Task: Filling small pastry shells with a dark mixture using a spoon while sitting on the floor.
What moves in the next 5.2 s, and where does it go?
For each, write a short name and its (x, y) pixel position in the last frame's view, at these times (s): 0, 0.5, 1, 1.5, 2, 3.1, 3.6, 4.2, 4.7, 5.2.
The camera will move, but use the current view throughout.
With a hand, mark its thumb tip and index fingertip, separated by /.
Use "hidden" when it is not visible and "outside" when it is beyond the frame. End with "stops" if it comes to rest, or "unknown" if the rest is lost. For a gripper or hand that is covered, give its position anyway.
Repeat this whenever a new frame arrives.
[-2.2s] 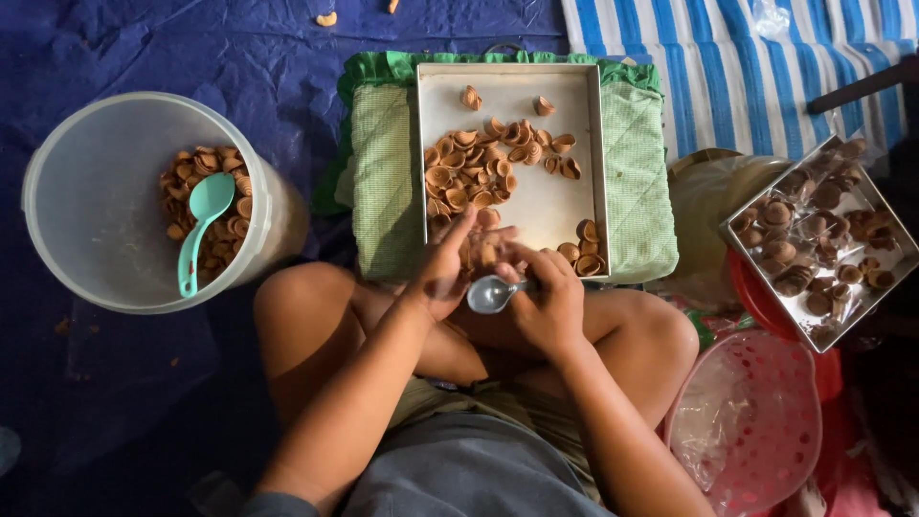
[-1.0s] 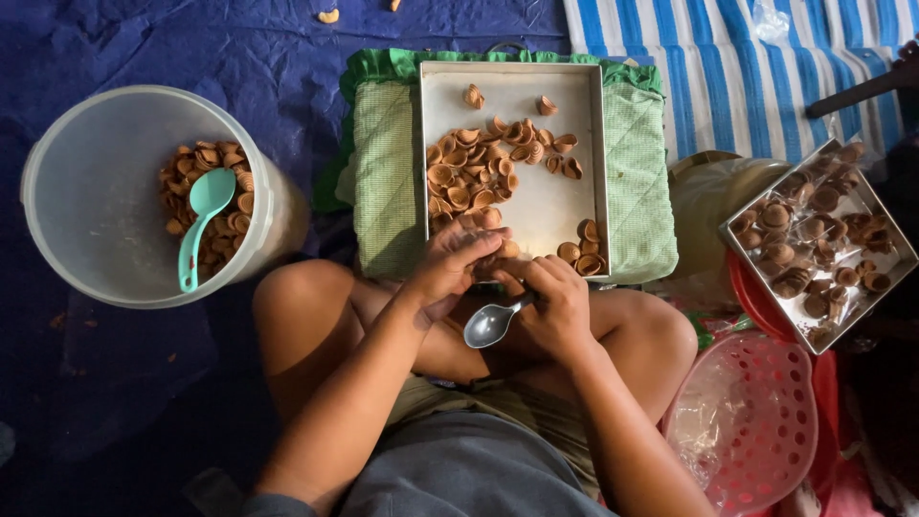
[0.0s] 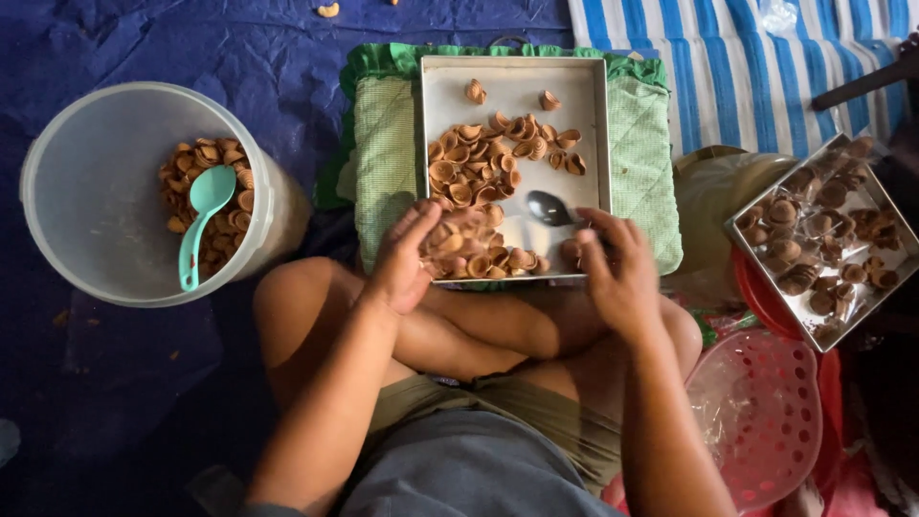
metal spoon: (569, 217) (546, 259) (561, 236) (559, 239) (575, 248) stops
small clear bag of pastry shells: (451, 240) (443, 237) (452, 242) (456, 243) (457, 244) (473, 257) (481, 266) (500, 285) (609, 319) (788, 390)
left hand: (436, 198)/(445, 199) (420, 203)/(425, 202) (434, 204)/(435, 204) (441, 207)/(445, 209) (440, 208)/(445, 211) (487, 227)/(479, 214) (496, 257)/(482, 221) (514, 290)/(501, 254) (458, 346)/(456, 315) (441, 358)/(443, 344)
right hand: (582, 235)/(582, 211) (549, 267)/(549, 261) (570, 246)/(567, 239) (532, 236)/(539, 213) (524, 217)/(522, 213) (486, 257)/(494, 246) (500, 267)/(508, 270) (522, 291)/(527, 293) (642, 305)/(637, 304) (816, 386)/(825, 392)

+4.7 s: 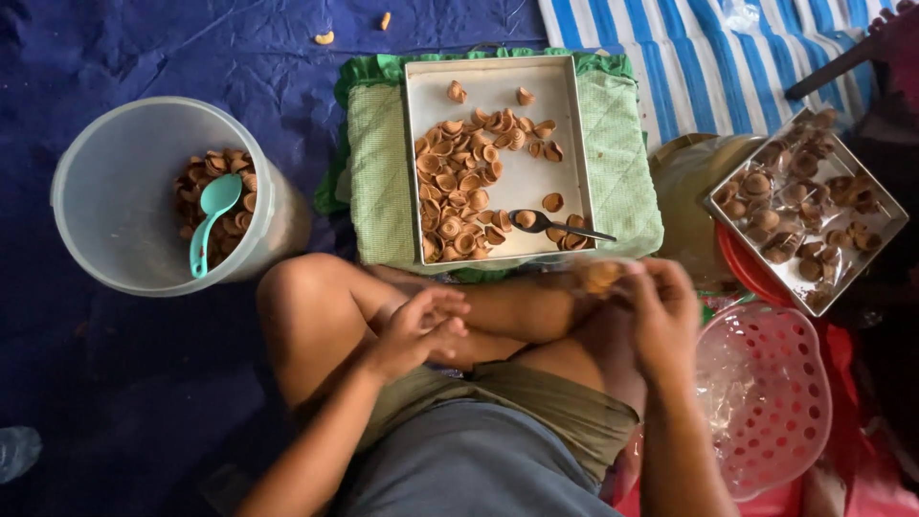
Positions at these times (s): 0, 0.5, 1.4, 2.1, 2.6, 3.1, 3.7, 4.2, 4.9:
small clear bag of pastry shells: (600, 276) (783, 343) (898, 239) (885, 232) (877, 228) stops
small empty clear plastic bag: hidden hidden hidden hidden hidden (720, 385) (737, 380) (707, 308) (513, 272)
left hand: (463, 320)/(460, 296) (448, 340)/(450, 328) (443, 336)/(444, 325) (448, 328)/(448, 318) (443, 331)/(444, 322) (443, 341)/(445, 328) (444, 342)/(443, 329) (467, 343)/(469, 327) (481, 263)/(475, 259)
right hand: (631, 265)/(628, 266) (812, 334)/(821, 340) (878, 258)/(885, 236) unknown

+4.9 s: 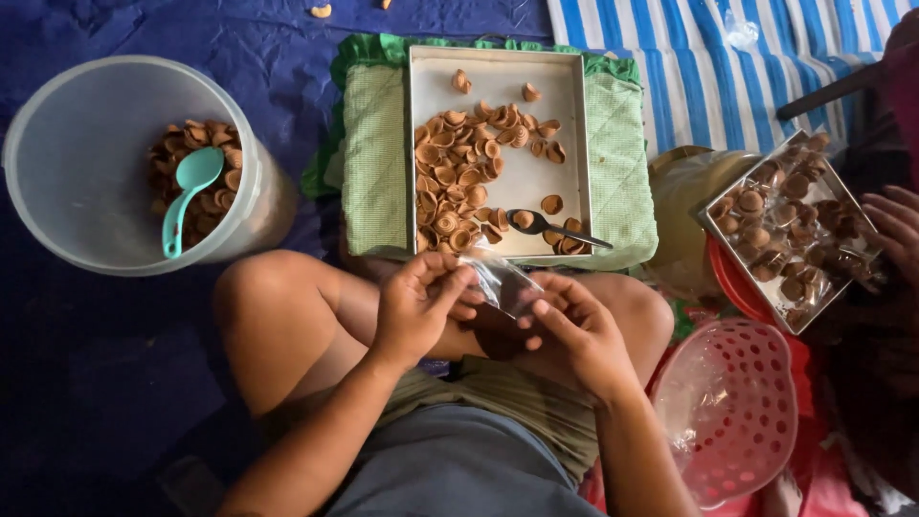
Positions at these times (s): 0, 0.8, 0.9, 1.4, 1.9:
small empty clear plastic bag: (500, 283) (486, 295) (489, 309) (454, 321) (460, 312)
left hand: (468, 272)/(462, 267) (464, 315)/(457, 290) (467, 320)/(460, 293) (433, 285)/(467, 295) (433, 304)/(451, 285)
right hand: (539, 302)/(536, 274) (498, 312)/(491, 299) (492, 314)/(480, 301) (481, 355)/(453, 335) (456, 376)/(444, 329)

